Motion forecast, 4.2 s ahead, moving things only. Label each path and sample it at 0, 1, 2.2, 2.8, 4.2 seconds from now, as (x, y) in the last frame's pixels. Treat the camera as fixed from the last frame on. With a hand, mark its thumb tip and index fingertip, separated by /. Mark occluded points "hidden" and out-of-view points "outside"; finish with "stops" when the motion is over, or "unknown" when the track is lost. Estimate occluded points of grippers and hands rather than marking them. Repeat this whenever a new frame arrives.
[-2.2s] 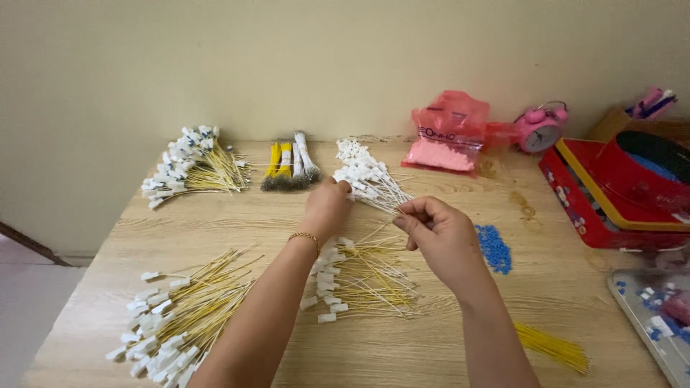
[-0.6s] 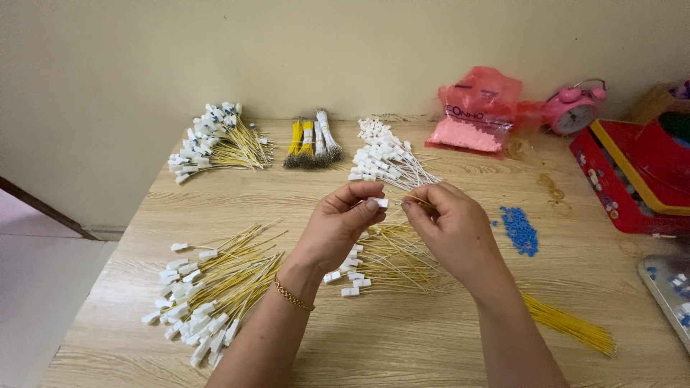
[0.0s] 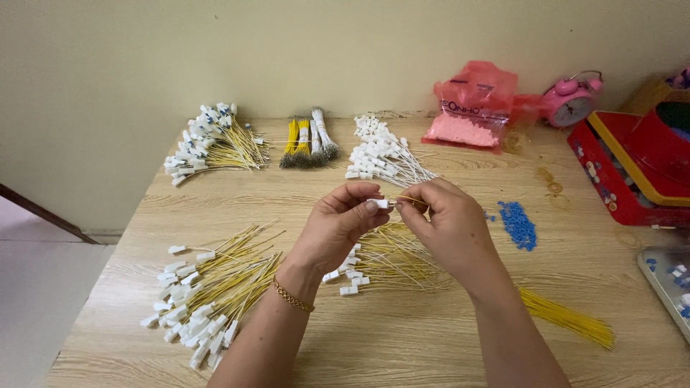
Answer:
single yellow wire: (415, 200) (404, 214) (421, 197) (413, 203) hidden
white wire with connector: (388, 204) (382, 218) (386, 191) (388, 203) hidden
left hand: (373, 205)/(375, 188) (375, 218)/(375, 200) (376, 191)/(378, 180) (373, 200)/(380, 194) (370, 183)/(363, 175)
right hand: (402, 209)/(399, 205) (400, 222)/(391, 223) (403, 201)/(400, 195) (401, 204)/(391, 199) (560, 321)/(566, 287)

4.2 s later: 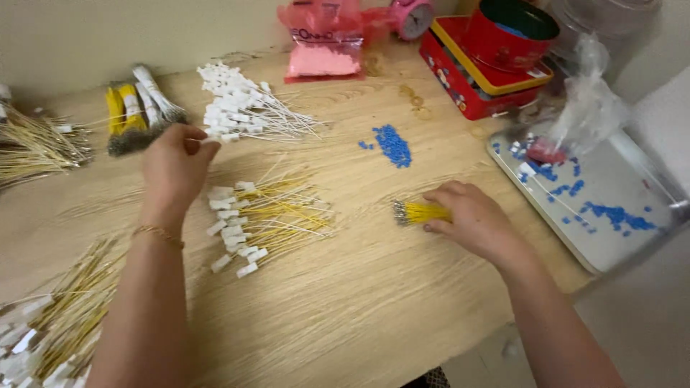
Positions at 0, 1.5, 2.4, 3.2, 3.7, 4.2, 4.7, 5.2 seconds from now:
bunch of yellow wires: (429, 212) (257, 105) (243, 130) (256, 130) (244, 133) (247, 137) (232, 141) (242, 145)
white wire with connector: (226, 139) (228, 123) (220, 145) (216, 147) (220, 150) (228, 153) (219, 158) (222, 163)
left hand: (215, 148)/(204, 140) (209, 130)/(208, 111) (207, 141)/(216, 142) (191, 140)/(203, 132) (197, 142)/(206, 135) (208, 147)/(214, 139) (199, 153)/(207, 146) (208, 169)/(209, 161)
right hand: (428, 227)/(429, 195) (242, 127)/(242, 126) (224, 151)/(230, 148) (236, 152)/(238, 150) (237, 152)/(239, 162) (235, 152)/(246, 166) (229, 161)/(234, 171) (228, 156)/(246, 166)

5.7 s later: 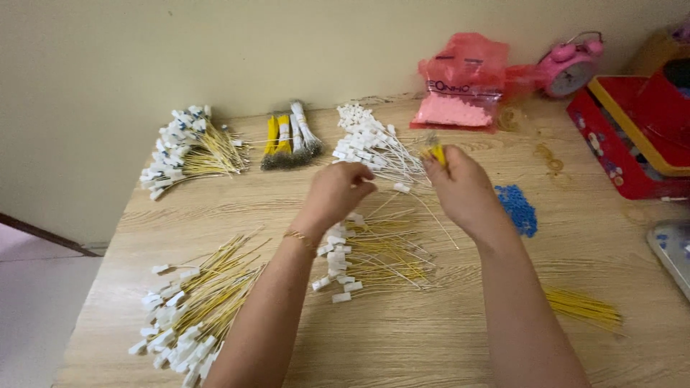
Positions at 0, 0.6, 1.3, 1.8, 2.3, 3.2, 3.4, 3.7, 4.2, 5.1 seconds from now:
bunch of yellow wires: (438, 154) (484, 147) (425, 162) (395, 176) (388, 184) (402, 165) (422, 151) (403, 166) (394, 169) (389, 183)
white wire with connector: (427, 209) (441, 203) hidden hidden hidden hidden hidden hidden hidden hidden
white wire with connector: hidden hidden (373, 177) (361, 183) (367, 193) (363, 219) (370, 223) hidden hidden hidden
white wire with connector: hidden hidden hidden hidden hidden hidden hidden (367, 175) (367, 173) (362, 189)
left hand: (371, 190)/(372, 182) (407, 191)/(408, 183) (351, 181)/(346, 176) (341, 184)/(346, 174) (348, 191)/(356, 181) (338, 213)/(341, 204) (338, 209)/(339, 205) (348, 179)/(348, 173) (350, 182)/(353, 174) (357, 192)/(358, 186)
right hand: (428, 163)/(430, 172) (456, 154)/(460, 159) (411, 165)/(416, 191) (388, 188)/(389, 194) (379, 196)/(380, 200) (394, 177)/(392, 189) (417, 153)/(416, 160) (388, 178)/(392, 173) (379, 185)/(379, 184) (369, 200)/(373, 197)

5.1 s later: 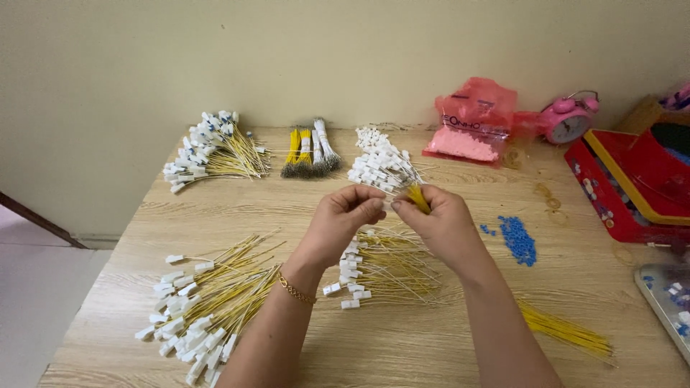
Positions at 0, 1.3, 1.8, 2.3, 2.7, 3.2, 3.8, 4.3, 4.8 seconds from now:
bunch of yellow wires: (416, 196) (422, 195) (422, 198) (406, 203) (403, 198) (457, 166) (413, 188) (412, 199) (415, 196)
white wire with connector: (389, 199) (389, 203) (389, 204) (387, 208) (382, 211) hidden hidden hidden hidden
white wire with connector: hidden hidden hidden hidden hidden (366, 181) (385, 186) (386, 205) (386, 201)
left hand: (384, 201)/(384, 196) (372, 193)/(378, 194) (370, 190)/(376, 193) (372, 193)/(375, 199) (372, 200)/(370, 203) (351, 183)/(352, 173) (372, 191)/(372, 177) (377, 202)/(378, 200) (371, 202)/(373, 191)
right hand: (396, 209)/(399, 207) (402, 210)/(403, 206) (406, 211)/(406, 214) (393, 214)/(396, 212) (402, 208)/(393, 216) (444, 170)/(447, 175) (402, 192)/(402, 205) (392, 210)/(393, 213) (406, 203)/(402, 205)

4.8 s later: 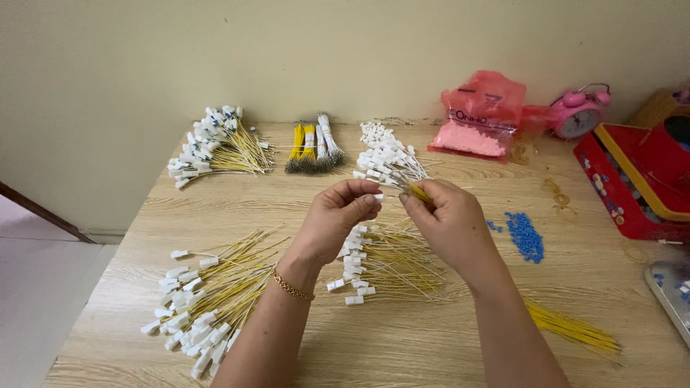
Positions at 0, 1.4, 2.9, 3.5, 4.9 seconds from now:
bunch of yellow wires: (417, 192) (471, 158) (416, 190) (413, 194) (433, 173)
white wire with connector: (388, 197) (379, 225) hidden hidden hidden
white wire with connector: hidden hidden (389, 193) (384, 196) (391, 220)
left hand: (373, 198)/(375, 186) (365, 215)/(366, 209) (372, 192)/(378, 181) (369, 196)/(373, 181) (360, 215)/(367, 204)
right hand: (408, 199)/(404, 201) (459, 162)/(446, 170) (400, 202)/(399, 202) (399, 207)/(401, 208) (430, 179)/(419, 185)

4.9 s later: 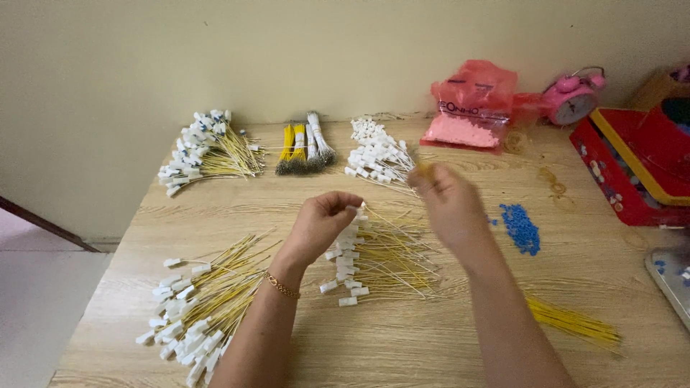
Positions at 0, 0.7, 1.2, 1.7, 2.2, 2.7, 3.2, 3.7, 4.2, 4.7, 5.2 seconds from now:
bunch of yellow wires: (424, 171) (423, 173) (390, 192) (398, 193) (405, 191) (399, 196) (394, 195) (441, 160) (423, 174) (406, 178) (396, 194)
white wire with connector: hidden (373, 178) (369, 196) (370, 199) (375, 199) (377, 206) (375, 204) (386, 219) (381, 219) hidden hidden
left hand: (354, 217)/(360, 205) (350, 183)/(351, 176) (370, 205)/(371, 195) (367, 199)/(369, 192) (362, 194)/(366, 190) (363, 198)/(370, 195) (362, 197)/(368, 193) (359, 216)/(362, 212) (355, 181)/(355, 178) (344, 193)/(343, 189) (369, 197)/(369, 192)
right hand: (420, 177)/(411, 184) (411, 175)/(411, 181) (376, 202)/(379, 205) (378, 206)/(385, 210) (392, 207)/(393, 206) (391, 213)/(394, 209) (386, 208)/(387, 208) (435, 165)/(425, 172) (410, 181)/(410, 176) (395, 183)/(394, 194) (386, 205)/(383, 204)

